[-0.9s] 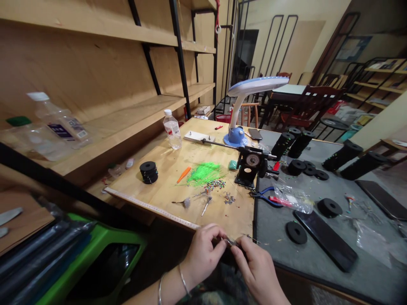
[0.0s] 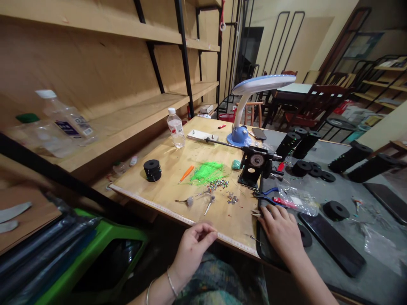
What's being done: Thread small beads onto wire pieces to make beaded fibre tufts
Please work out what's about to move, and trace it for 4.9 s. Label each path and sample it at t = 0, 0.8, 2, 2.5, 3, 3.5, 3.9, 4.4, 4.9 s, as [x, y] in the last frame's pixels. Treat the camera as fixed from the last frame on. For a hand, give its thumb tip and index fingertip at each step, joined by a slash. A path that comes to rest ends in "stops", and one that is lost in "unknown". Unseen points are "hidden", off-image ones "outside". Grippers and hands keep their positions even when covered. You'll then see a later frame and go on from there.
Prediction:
silver thread snips: [257, 214] [267, 214] stops
thin line with small beads: [218, 233] [203, 227] [201, 226] [209, 230] [216, 234] [218, 235] [218, 235] [233, 237] [239, 236]
left hand: [217, 232]/[215, 236] [193, 219]/[193, 222] [199, 250]/[203, 240] [198, 256]/[204, 230] [196, 257]/[204, 231] [197, 256]/[204, 231] [198, 256]/[204, 231] [222, 245]/[229, 235] [236, 238]/[238, 244]
right hand: [261, 215]/[262, 209] [215, 232]/[214, 240] [205, 226]/[205, 230] [218, 231]/[217, 236] [234, 237]/[233, 243] [240, 240]/[238, 246] [240, 241]/[238, 246] [240, 239]/[240, 246] [241, 238]/[245, 246]

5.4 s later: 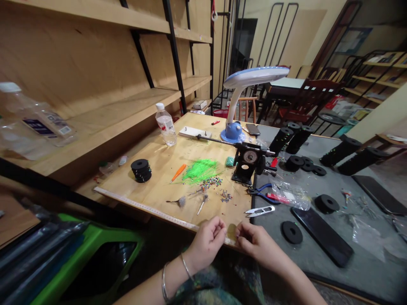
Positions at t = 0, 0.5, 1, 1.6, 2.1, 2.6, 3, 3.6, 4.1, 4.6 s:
thin line with small beads: [231, 230] [233, 229] [232, 229] [233, 229] [235, 226] [234, 226] [234, 226] [236, 223] [249, 225] [256, 231]
left hand: [226, 227]/[224, 235] [226, 224]/[223, 231] [228, 227]/[226, 234] [231, 230]/[230, 237] [226, 223]/[225, 230] [228, 226]/[226, 233] [230, 227]/[227, 234] [223, 224]/[225, 230] [245, 235]/[249, 231] [250, 231]/[252, 235]
right hand: [242, 239]/[238, 241] [242, 234]/[242, 238] [239, 230]/[241, 237] [235, 231]/[232, 236] [247, 235]/[242, 232] [242, 230]/[242, 235] [241, 230]/[240, 235] [247, 228]/[243, 226] [249, 226]/[243, 216] [258, 234]/[259, 240]

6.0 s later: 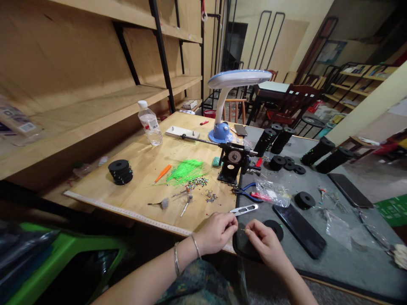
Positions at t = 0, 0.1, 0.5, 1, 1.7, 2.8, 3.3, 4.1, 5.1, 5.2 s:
thin line with small beads: [242, 228] [242, 228] [243, 229] [242, 231] [242, 232] [242, 231] [240, 231] [240, 232] [228, 231] [227, 230]
left hand: [237, 226]/[237, 233] [235, 227]/[235, 232] [240, 235]/[241, 232] [238, 233]/[239, 235] [237, 230]/[236, 235] [238, 232]/[238, 236] [237, 233]/[239, 235] [235, 232]/[237, 236] [218, 235]/[222, 235] [218, 235]/[221, 235]
right hand: [246, 228]/[248, 236] [246, 228]/[248, 236] [246, 229]/[248, 237] [245, 230]/[247, 238] [244, 231]/[246, 239] [246, 234]/[248, 238] [242, 233]/[242, 238] [244, 235]/[246, 239] [274, 230]/[283, 229] [271, 229]/[279, 229]

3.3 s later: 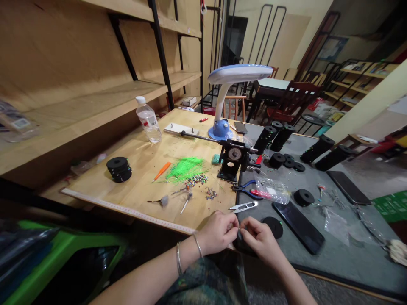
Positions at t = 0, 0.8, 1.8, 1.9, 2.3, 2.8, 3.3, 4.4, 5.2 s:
black foam spool disc: [273, 227] [273, 227] [273, 228] [272, 227] [271, 228] [226, 224] [208, 192] [192, 197] [206, 199]
thin line with small beads: [240, 228] [240, 229] [228, 227] [227, 227] [227, 230] [227, 219] [211, 215] [209, 211] [219, 221]
left hand: [237, 230]/[238, 232] [234, 229]/[237, 233] [218, 232]/[222, 232] [218, 232]/[221, 232] [222, 233]/[227, 230] [225, 244]/[232, 202] [207, 200]/[209, 179] [188, 199]/[195, 185] [209, 211]/[209, 190]
right hand: [242, 229]/[242, 234] [244, 231]/[246, 236] [273, 226]/[282, 225] [270, 226]/[279, 226] [275, 228]/[280, 222] [231, 212]/[228, 199] [215, 223]/[212, 228] [219, 221]/[215, 224] [236, 251]/[225, 251]

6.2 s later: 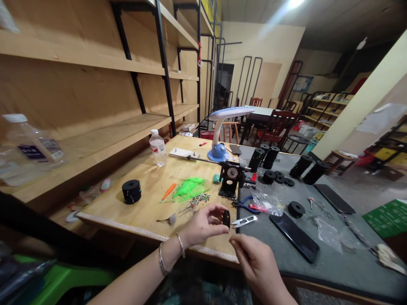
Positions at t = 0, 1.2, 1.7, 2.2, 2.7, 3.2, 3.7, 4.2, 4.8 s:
black foam spool disc: [226, 219] [227, 239] [226, 238] [230, 242] [237, 250] [235, 253] [231, 253] [234, 253] [235, 257]
left hand: [229, 230]/[228, 212] [228, 243]/[232, 230] [226, 240]/[222, 235] [228, 245]/[225, 239] [237, 246]/[231, 244] [236, 252]/[230, 249] [235, 245]/[232, 246] [235, 249]/[231, 244] [237, 257]/[231, 247]
right hand: [234, 243]/[229, 247] [230, 243]/[230, 244] [228, 245]/[226, 246] [229, 247]/[227, 247] [237, 254]/[232, 251] [232, 257]/[230, 253] [233, 258]/[229, 251] [236, 256]/[230, 248] [236, 261]/[228, 258]

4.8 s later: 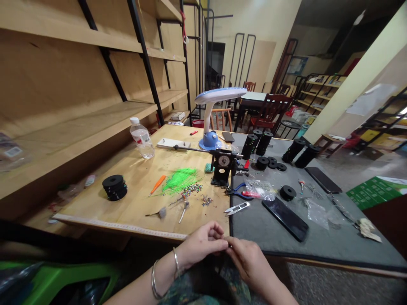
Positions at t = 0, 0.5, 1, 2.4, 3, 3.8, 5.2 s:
black foam spool disc: [228, 245] [223, 241] [223, 241] [222, 242] [222, 246] [204, 241] [204, 239]
left hand: [229, 245]/[224, 235] [219, 237]/[221, 224] [229, 248]/[226, 232] [226, 246]/[226, 240] [222, 246]/[218, 245] [202, 242]/[198, 243] [204, 242]/[201, 243]
right hand: [229, 248]/[221, 246] [237, 239]/[236, 248] [232, 244]/[228, 247] [228, 240]/[225, 245] [236, 227]/[235, 232] [219, 205]/[216, 207] [208, 238]/[209, 246]

